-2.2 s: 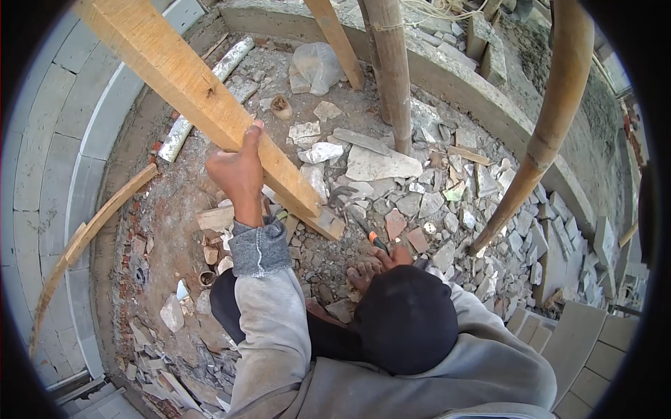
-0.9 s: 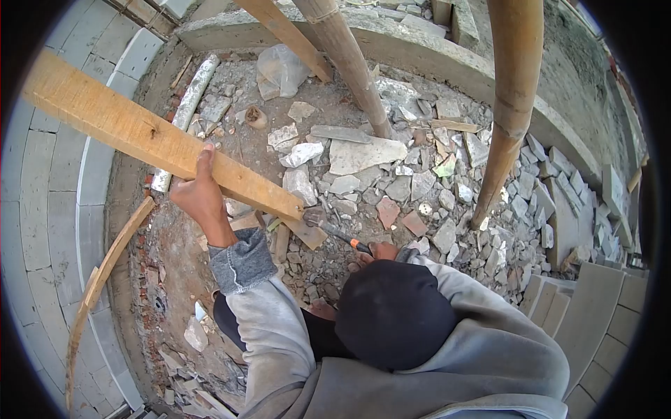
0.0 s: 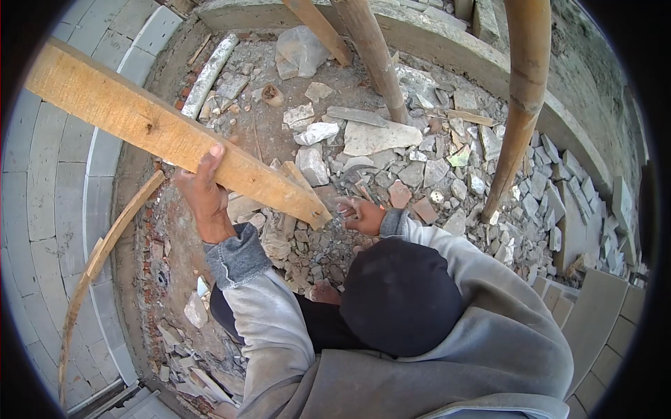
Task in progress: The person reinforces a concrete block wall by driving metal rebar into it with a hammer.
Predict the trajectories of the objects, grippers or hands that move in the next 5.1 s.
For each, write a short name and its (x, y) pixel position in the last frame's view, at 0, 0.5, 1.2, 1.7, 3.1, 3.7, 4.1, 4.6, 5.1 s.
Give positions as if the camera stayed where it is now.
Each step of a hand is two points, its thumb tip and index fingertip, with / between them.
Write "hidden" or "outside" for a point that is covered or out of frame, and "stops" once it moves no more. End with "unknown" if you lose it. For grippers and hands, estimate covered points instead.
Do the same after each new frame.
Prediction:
long wooden beam: (157, 131) (169, 121) (167, 117) (192, 116) (199, 112) (190, 120) (190, 111) (199, 95) (201, 88)
claw hammer with orange and black handle: (364, 191) (364, 191) (369, 197) (407, 222) (432, 209) (418, 214) (419, 205) (393, 215) (429, 194)
left hand: (216, 148)/(209, 137) (233, 146)/(218, 123) (278, 160)/(256, 148) (277, 166)/(265, 143) (274, 153)/(252, 131) (249, 156)/(242, 138) (255, 152)/(238, 134) (267, 135)/(251, 117) (270, 128)/(259, 112)
right hand: (345, 223)/(337, 203) (340, 204)/(332, 216) (366, 214)/(377, 196) (401, 214)/(399, 228) (428, 191)/(424, 207) (414, 200)/(413, 218) (416, 193)/(416, 210) (396, 216)/(400, 231) (426, 181)/(423, 197)

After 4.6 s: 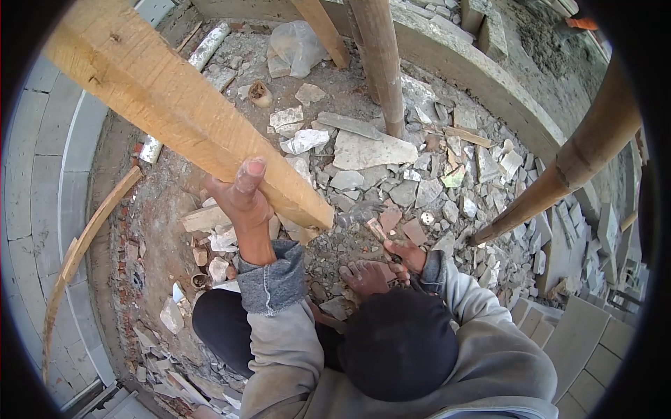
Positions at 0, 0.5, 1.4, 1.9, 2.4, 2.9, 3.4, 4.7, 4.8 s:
long wooden beam: (173, 105) (174, 96) (225, 79) (241, 79) (235, 79) (234, 75) (229, 70) (180, 87) (179, 85)
claw hammer with orange and black handle: (386, 243) (424, 221) (395, 228) (392, 225) (351, 222) (354, 225) (369, 225) (330, 244) (329, 239)
left hand: (256, 164)/(236, 132) (261, 158)/(246, 129) (297, 134)/(285, 130) (315, 134)/(300, 135) (294, 103)/(276, 104) (296, 105)/(278, 106) unknown
right hand: (388, 243)/(390, 258) (422, 206)/(416, 223) (377, 237)/(382, 234) (379, 228)/(381, 229) (342, 228)/(357, 219) (343, 225)/(361, 221) (378, 242)/(396, 231) (329, 266)/(355, 259) unknown

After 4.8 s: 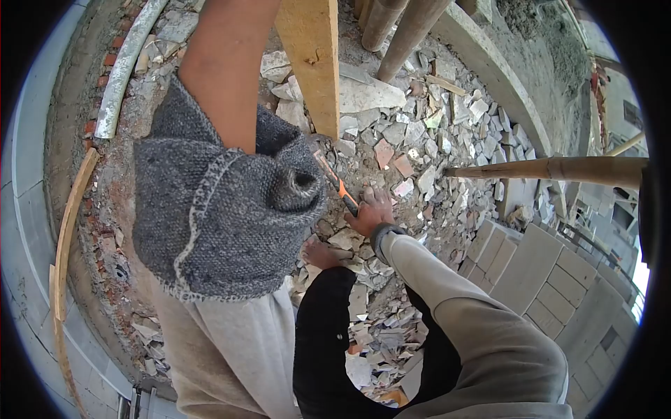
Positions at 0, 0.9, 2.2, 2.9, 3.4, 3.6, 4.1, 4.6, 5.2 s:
long wooden beam: (318, 55) (294, 26) outside outside (349, 43) (355, 49) (364, 41) (332, 42) (346, 71)
claw hammer with orange and black handle: (339, 180) (320, 145) (342, 197) (333, 196) (342, 189) (356, 183) (354, 189) (365, 174) (380, 171)

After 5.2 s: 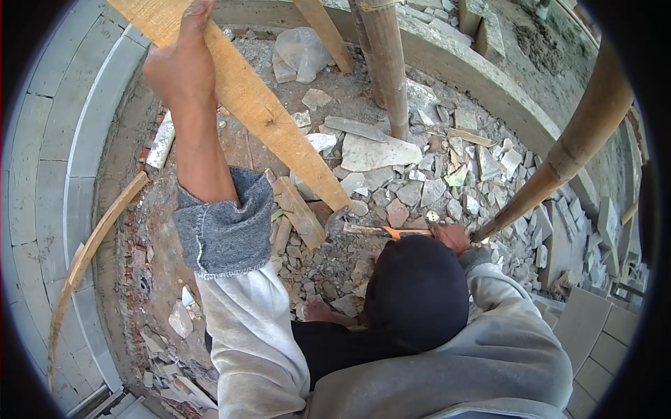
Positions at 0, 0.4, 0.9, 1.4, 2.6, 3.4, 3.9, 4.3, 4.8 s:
long wooden beam: (250, 100) (212, 67) (218, 106) (218, 108) (246, 109) (305, 153) (285, 151) (288, 153) (301, 146)
claw hammer with orange and black handle: (384, 230) (423, 233) hidden hidden (423, 228) (437, 273) (457, 261) (450, 264) (412, 281)
left hand: outside/(200, 14) (181, 18)/(200, 12) (174, 25)/(205, 16) (164, 31)/(208, 15) (316, 136)/(281, 117) (342, 163)/(320, 133) (313, 158)/(305, 141) (314, 159)/(305, 142) (338, 160)/(308, 128)

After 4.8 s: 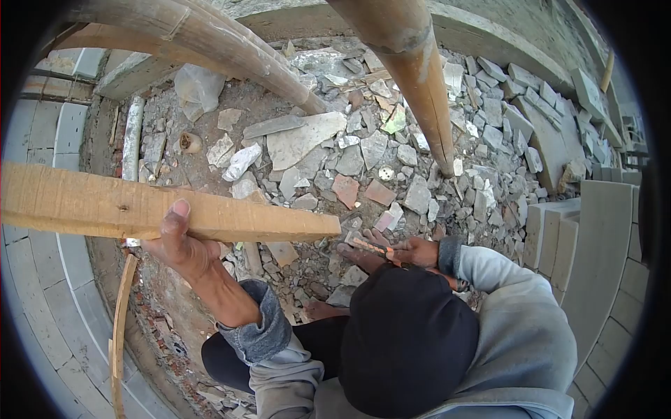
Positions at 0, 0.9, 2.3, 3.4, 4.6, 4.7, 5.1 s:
long wooden beam: (147, 211) (143, 222) hidden hidden (123, 246) (121, 248) (101, 267)
claw hammer with orange and black handle: (386, 252) (406, 222) (40, 162) (41, 214) (324, 197) (326, 199) (339, 203)
left hand: (173, 206)/(156, 186) (170, 216)/(155, 196) (180, 168)/(158, 192) (170, 204)/(162, 210) (167, 218)/(173, 192) (165, 217)/(174, 193) (144, 225)/(143, 193)
right hand: (391, 252)/(391, 257) (402, 221)/(405, 234) (25, 184)/(36, 164) (32, 234)/(32, 209) (315, 212)/(311, 194) (316, 213)/(314, 195) (354, 213)/(364, 191)

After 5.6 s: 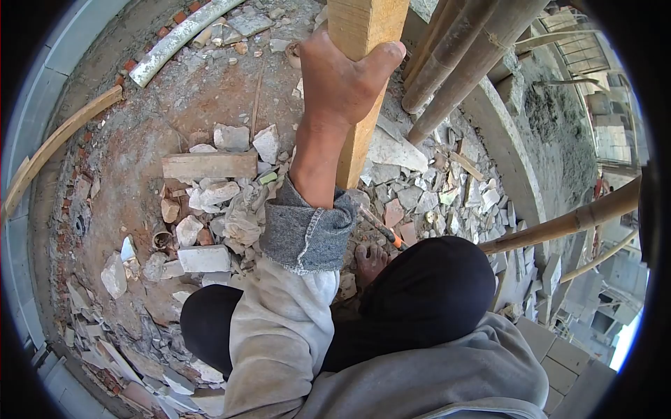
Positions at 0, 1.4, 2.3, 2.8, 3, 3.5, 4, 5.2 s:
long wooden beam: (367, 63) (317, 132) (281, 1) (281, 1) (281, 1) (281, 1) hidden hidden
claw hammer with orange and black handle: (386, 230) (371, 223) (416, 237) (346, 159) hidden hidden hidden hidden
left hand: (395, 45)/(387, 31) (397, 42)/(385, 31) (305, 230)/(310, 219) (133, 287)/(121, 262) unknown
right hand: (409, 251)/(417, 241) (433, 309)/(434, 302) (454, 288)/(463, 293) (451, 315)/(446, 281) unknown

